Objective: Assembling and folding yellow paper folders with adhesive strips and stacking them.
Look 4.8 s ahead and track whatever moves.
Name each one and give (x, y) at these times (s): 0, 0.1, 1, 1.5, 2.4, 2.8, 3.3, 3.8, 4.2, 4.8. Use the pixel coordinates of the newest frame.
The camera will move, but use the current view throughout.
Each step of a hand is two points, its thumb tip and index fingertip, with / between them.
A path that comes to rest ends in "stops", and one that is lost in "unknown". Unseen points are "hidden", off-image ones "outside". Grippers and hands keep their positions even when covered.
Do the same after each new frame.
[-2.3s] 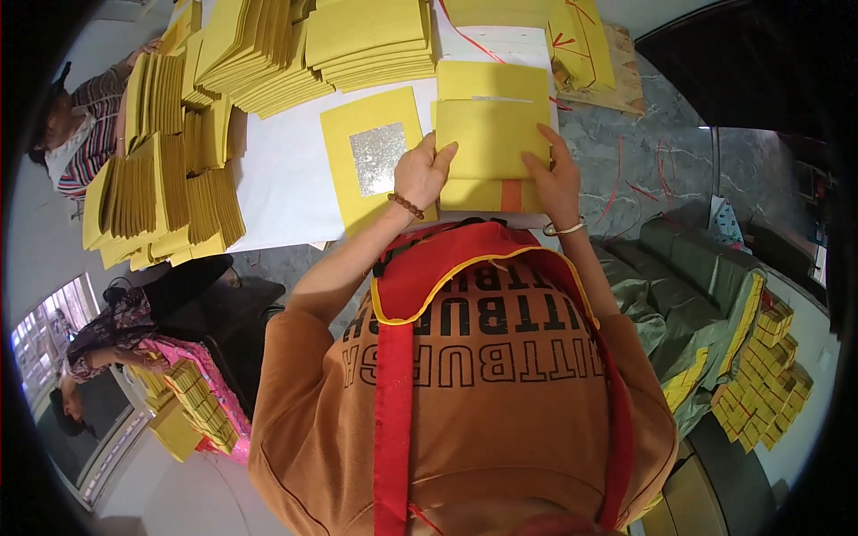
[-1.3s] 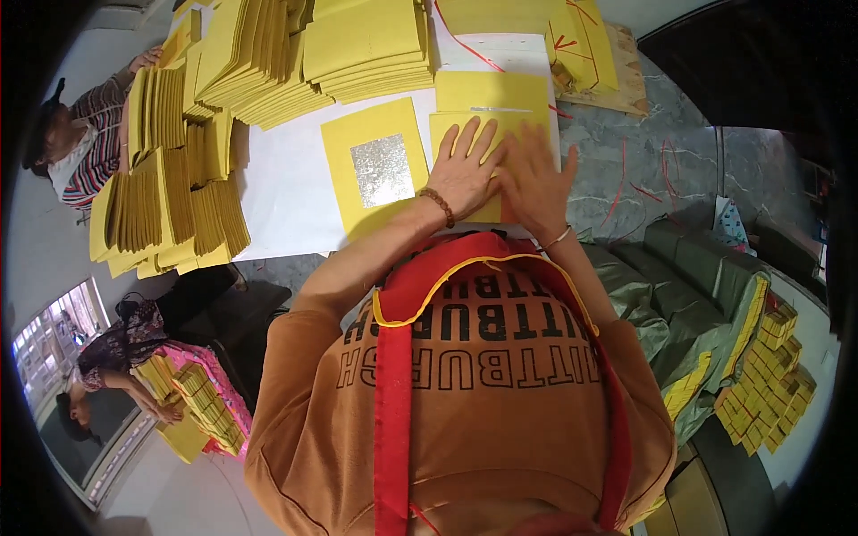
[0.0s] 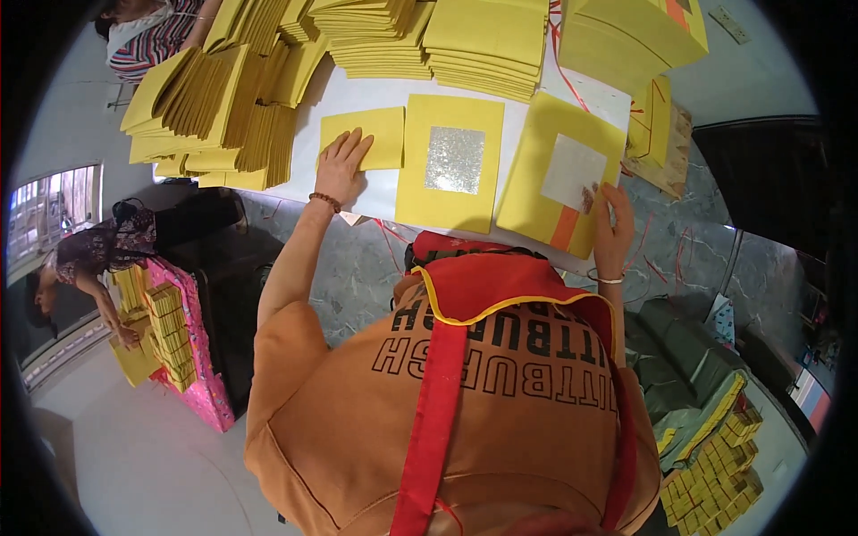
yellow foil paper bundle: (563, 174) (563, 174) (563, 174) (567, 172) (563, 170) (564, 170) (566, 169) (563, 195) (562, 183) (561, 179)
left hand: (360, 166)/(372, 138) (365, 162)/(370, 138) (525, 232)/(544, 213) (535, 213)/(530, 208) (532, 203)/(528, 200) (532, 202)/(528, 202) (512, 189)/(536, 183) (520, 191)/(518, 184) (527, 169)/(508, 168) (528, 164)/(526, 149)
right hand: (603, 203)/(604, 189) (600, 203)/(602, 188) (594, 206)/(599, 187) (614, 218)/(597, 209) (614, 215)/(587, 205) (599, 216)/(588, 203) (589, 220)/(593, 202) (580, 237)/(584, 221) (589, 213)/(602, 192) (587, 206)/(598, 190)

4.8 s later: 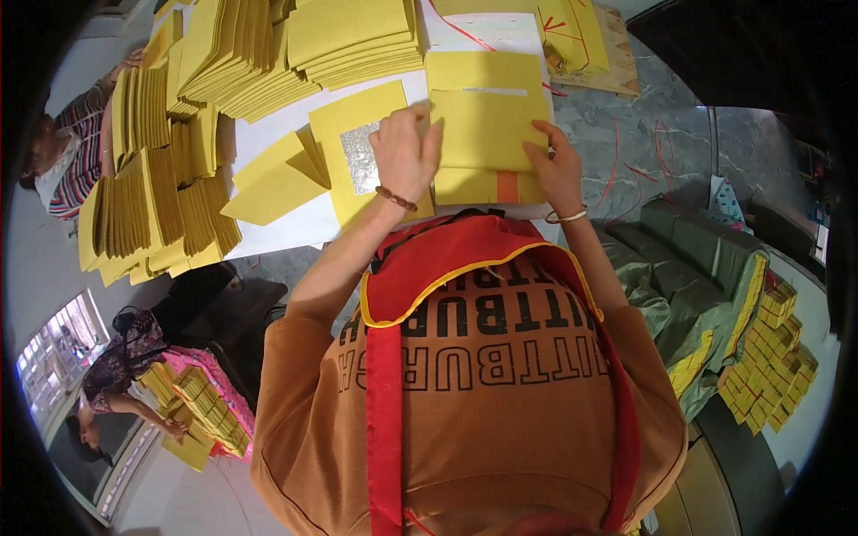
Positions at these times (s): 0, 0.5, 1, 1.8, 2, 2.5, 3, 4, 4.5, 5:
yellow foil paper bundle: (488, 130) (490, 131) (489, 127) (268, 180) (270, 171) (284, 174) (283, 169) (271, 172) stops
left hand: (444, 132)/(436, 117) (495, 165)/(506, 130) (498, 165)/(504, 132) (263, 209)/(267, 182) (272, 190)/(274, 160) (296, 201)/(294, 164) (298, 189)/(298, 160) (466, 200)/(483, 174) (470, 169)/(466, 167) (465, 162)/(464, 162)
right hand: (528, 145)/(535, 124) (516, 158)/(524, 128) (511, 162)/(516, 127) (540, 131)/(535, 109) (538, 138)/(533, 117) (535, 141)/(530, 122) (530, 145)/(525, 126) (524, 156)/(520, 135) (548, 133)/(525, 130) (556, 130)/(526, 126)

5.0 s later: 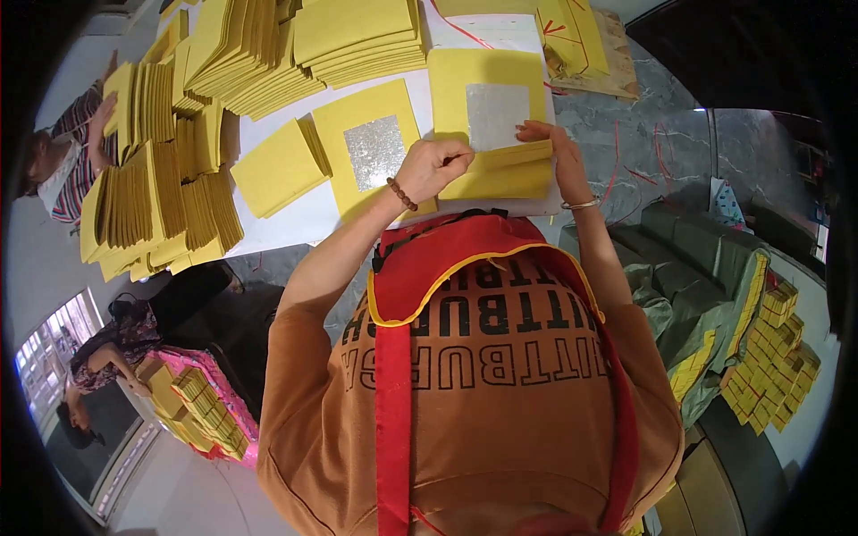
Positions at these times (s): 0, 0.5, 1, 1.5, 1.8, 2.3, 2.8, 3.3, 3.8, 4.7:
yellow foil paper bundle: (488, 114) (488, 112) (489, 110) (490, 136) (484, 136) (485, 135) (485, 134) (483, 133) (300, 180) (284, 168)
left hand: (467, 159)/(466, 159) (465, 153)/(466, 157) (433, 153)/(460, 131) (445, 151)/(434, 155) (446, 144)/(435, 152) (481, 148)/(480, 118) (496, 170)/(503, 132) (490, 167)/(503, 138) (297, 199)/(301, 163) (298, 202)/(294, 160)
right hand: (557, 127)/(527, 125) (563, 127)/(529, 125) (533, 152)/(535, 135) (522, 164)/(526, 140) (522, 152)/(532, 127) (523, 151)/(532, 132) (506, 165)/(510, 131) (520, 158)/(525, 126) (559, 139)/(561, 114) (521, 150)/(517, 133)

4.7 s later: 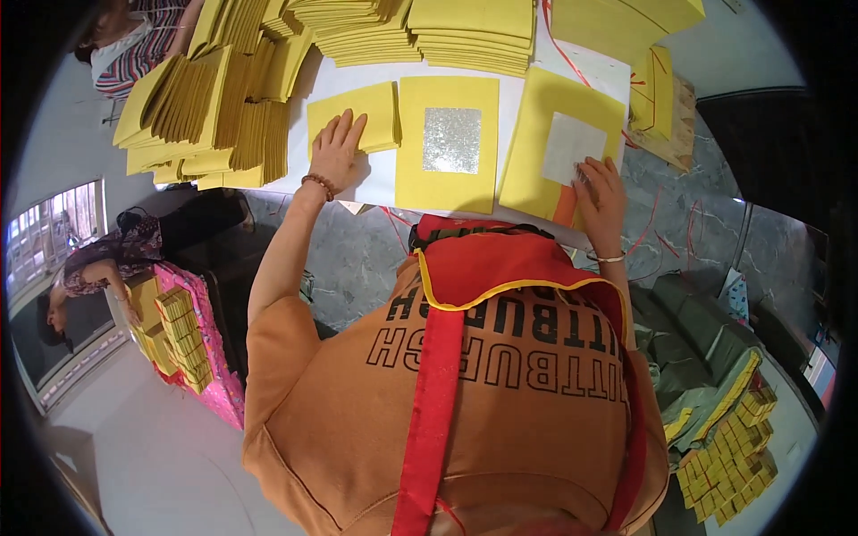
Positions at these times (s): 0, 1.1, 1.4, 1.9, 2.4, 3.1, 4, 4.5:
left hand: (351, 159)/(363, 118) (537, 193)/(536, 187) (534, 188)/(533, 185) (527, 179)/(526, 178) (529, 168)/(527, 172) (531, 171)/(529, 173) (540, 209)/(560, 203) (533, 224)/(562, 199)
right hand: (582, 184)/(584, 168) (607, 173)/(584, 179) (610, 172)/(586, 182) (610, 171)/(587, 175) (596, 191)/(594, 167) (587, 194)/(591, 166) stops

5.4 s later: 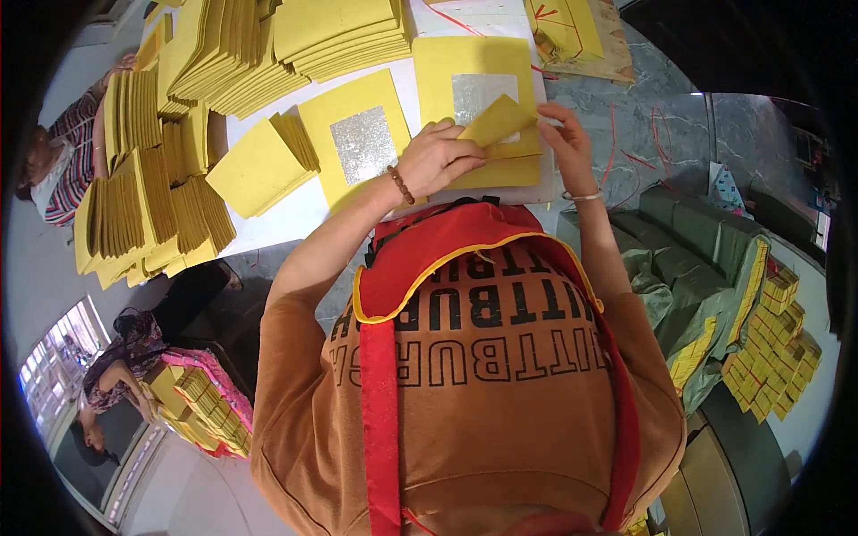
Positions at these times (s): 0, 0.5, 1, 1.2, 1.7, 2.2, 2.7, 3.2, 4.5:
left hand: (477, 169)/(480, 158) (483, 170)/(479, 157) (488, 181)/(482, 160) (486, 179)/(483, 160) (481, 171)/(479, 159) (480, 172)/(479, 157) (471, 162)/(490, 137) (431, 148)/(417, 88) (448, 124)/(442, 124)
right hand: (542, 124)/(541, 109) (540, 143)/(525, 141) (530, 137)/(523, 141) (531, 137)/(524, 141) (530, 143)/(526, 137) (530, 159)/(528, 145) (522, 140)/(526, 117) (517, 140)/(513, 117) (529, 120)/(528, 106)

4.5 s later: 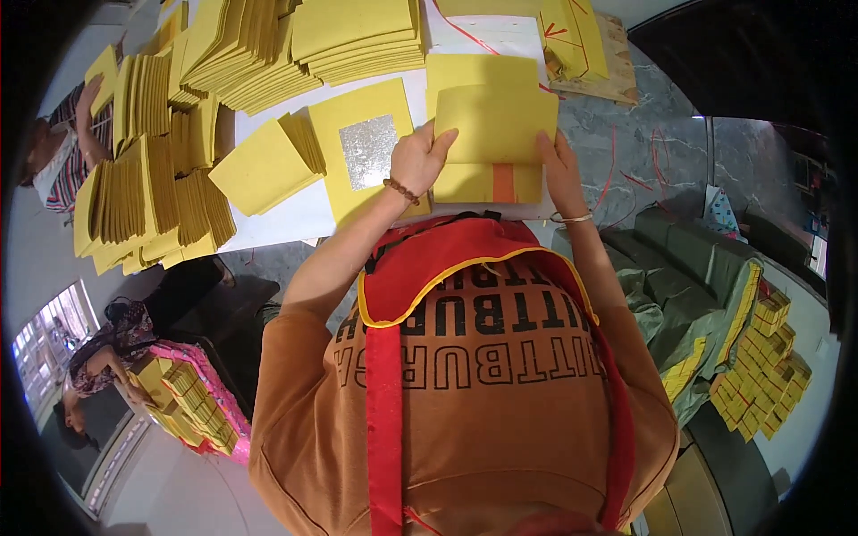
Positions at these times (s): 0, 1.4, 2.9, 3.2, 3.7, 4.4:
yellow foil paper bundle: (495, 126) (483, 126) (277, 164) (278, 164) (256, 164) (256, 164)
left hand: (455, 137)/(449, 136) (481, 152)/(481, 109) (271, 187)/(275, 155) (289, 198)/(283, 153) (332, 184)/(328, 131) (464, 177)/(462, 173)
right hand: (535, 138)/(534, 124) (473, 148)/(480, 106) (540, 125)/(539, 105) (536, 128)/(531, 110) (530, 146)/(527, 130) (548, 144)/(527, 154)

